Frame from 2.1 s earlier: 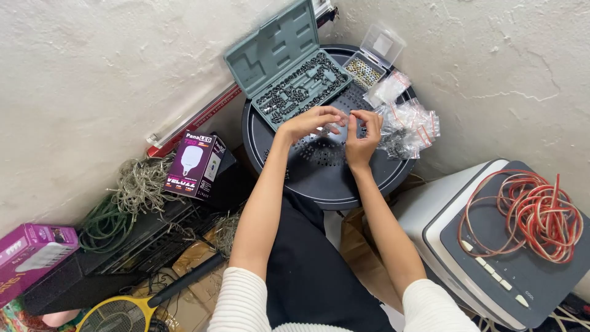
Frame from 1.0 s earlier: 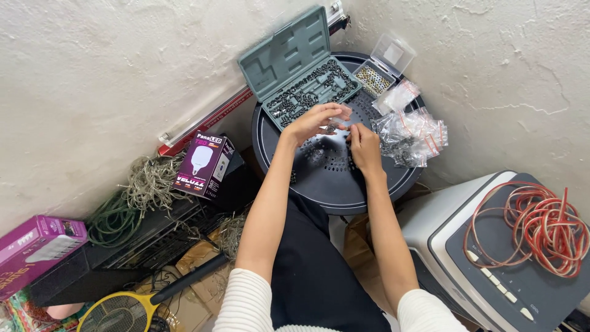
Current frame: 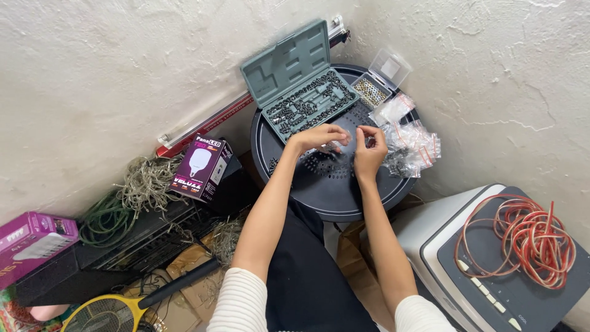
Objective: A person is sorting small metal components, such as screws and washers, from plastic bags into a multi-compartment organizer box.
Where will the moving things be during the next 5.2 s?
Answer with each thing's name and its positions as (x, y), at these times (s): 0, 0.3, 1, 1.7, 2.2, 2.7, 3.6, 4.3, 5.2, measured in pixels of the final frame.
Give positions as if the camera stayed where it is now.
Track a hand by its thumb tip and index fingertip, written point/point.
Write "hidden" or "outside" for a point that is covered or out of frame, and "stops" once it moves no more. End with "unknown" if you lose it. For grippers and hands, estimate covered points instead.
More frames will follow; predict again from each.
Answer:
small clear zip bag: (334, 145) (341, 142) (344, 139) (349, 132) (352, 130) (348, 129) (352, 129) (342, 139) (341, 144)
left hand: (345, 136)/(348, 138) (344, 136)/(346, 139) (347, 131)/(348, 139) (343, 143)/(343, 131) (345, 133)/(342, 131) (340, 128)/(339, 130) (344, 137)/(343, 136) stops
right hand: (358, 129)/(358, 128) (350, 131)/(353, 130) (360, 130)/(357, 132) (358, 130)/(352, 135) (366, 127)/(358, 132) (350, 130)/(347, 130) (349, 130)/(363, 123) (351, 131)/(351, 131) (350, 132)/(349, 135)

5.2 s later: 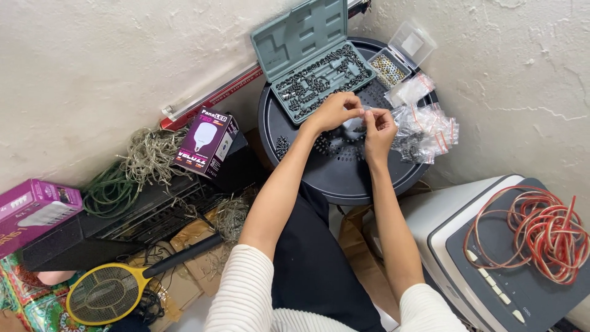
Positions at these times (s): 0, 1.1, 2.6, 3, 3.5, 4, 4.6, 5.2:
small clear zip bag: (357, 123) (436, 124) hidden hidden hidden hidden hidden hidden
small bunch of black screws: hidden hidden hidden hidden (287, 146) (317, 123) (348, 120) (353, 123)
left hand: (361, 111)/(359, 117) (388, 139)/(390, 138) (286, 131)/(283, 135) (285, 131)/(283, 135) (288, 130)/(285, 135) (313, 120)/(316, 131) (336, 120)/(329, 127) (340, 125)/(334, 125)
right hand: (367, 110)/(366, 114) (429, 134)/(448, 121) (278, 160)/(277, 150) (277, 157)/(278, 149) (280, 155)/(278, 148) (315, 124)/(314, 118) (349, 122)/(349, 117) (361, 124)/(351, 117)

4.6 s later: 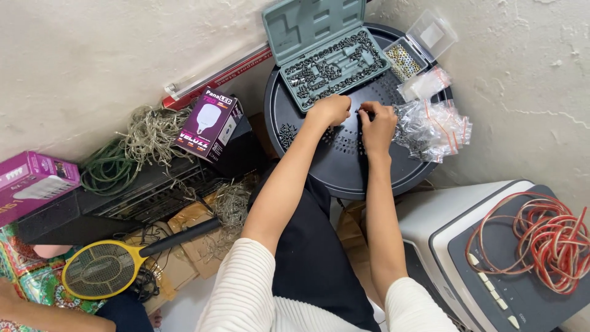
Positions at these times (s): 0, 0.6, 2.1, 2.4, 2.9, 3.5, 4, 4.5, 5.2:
left hand: (347, 111)/(340, 118) (351, 117)/(345, 116) (309, 116)/(301, 117) (299, 117)/(294, 113) (302, 115)/(299, 123) (295, 113)/(290, 115) (302, 115)/(296, 121) (327, 122)/(319, 130) (342, 113)/(334, 112)
right hand: (361, 113)/(362, 109) (374, 117)/(364, 109) (328, 120)/(323, 117) (298, 155)/(303, 147) (297, 133)/(301, 131) (294, 131)/(291, 131) (298, 129)/(297, 128) (353, 106)/(350, 107) (375, 111)/(369, 106)

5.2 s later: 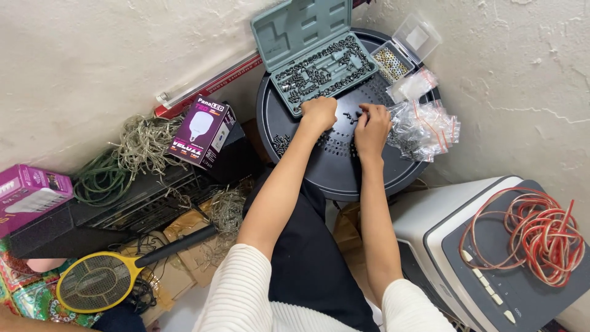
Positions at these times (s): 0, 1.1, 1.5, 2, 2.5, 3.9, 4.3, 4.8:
left hand: (333, 116)/(326, 116) (340, 111)/(341, 115) (343, 111)/(344, 116) (320, 135)/(318, 131) (294, 126)/(289, 131) (332, 122)/(332, 122) stops
right hand: (365, 113)/(358, 108) (362, 124)/(358, 117) (367, 125)/(360, 117) (344, 117)/(337, 115) (280, 157)/(280, 143) (356, 108)/(357, 110) (360, 112)/(362, 114) (362, 117)/(359, 115)

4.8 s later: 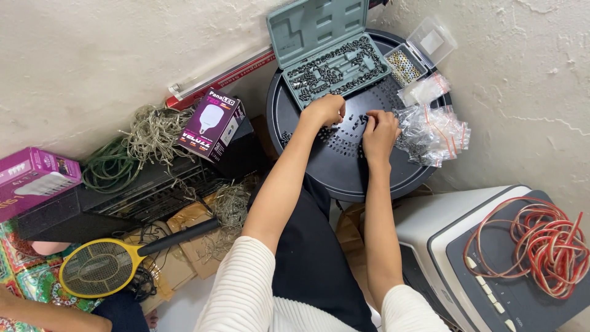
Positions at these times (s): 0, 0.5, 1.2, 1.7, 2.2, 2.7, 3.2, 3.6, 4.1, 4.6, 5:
left hand: (339, 123)/(341, 121) (344, 123)/(346, 118) (336, 121)/(335, 120) (303, 121)/(298, 125) (304, 121)/(299, 128) (303, 120)/(298, 124) (308, 118)/(308, 118) (337, 114)/(339, 119) (352, 116)/(350, 121) stops
right hand: (370, 118)/(367, 116) (364, 122)/(366, 117) (356, 121)/(360, 113) (292, 146)/(292, 136) (287, 149)/(289, 144) (286, 144)/(286, 142) (308, 124)/(309, 123) (340, 115)/(341, 113) (362, 120)/(366, 114) (375, 119)/(374, 114) (366, 119)/(367, 117)

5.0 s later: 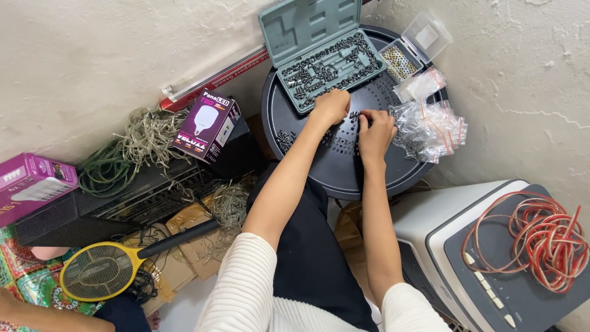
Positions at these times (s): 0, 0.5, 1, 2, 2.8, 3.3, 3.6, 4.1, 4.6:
left hand: (345, 115)/(345, 115) (344, 116)/(343, 116) (344, 116)/(342, 116) (345, 120)/(344, 118) (324, 119)/(315, 123) (340, 118)/(338, 116) (344, 122)/(342, 118) (352, 126)/(350, 118) (357, 123)/(362, 115)
right hand: (361, 116)/(361, 115) (356, 119)/(362, 116) (353, 131)/(359, 111) (349, 124)/(357, 111) (321, 130)/(322, 124) (366, 117)/(368, 113) (360, 119)/(363, 117) (362, 121)/(364, 117) (370, 117)/(368, 116)

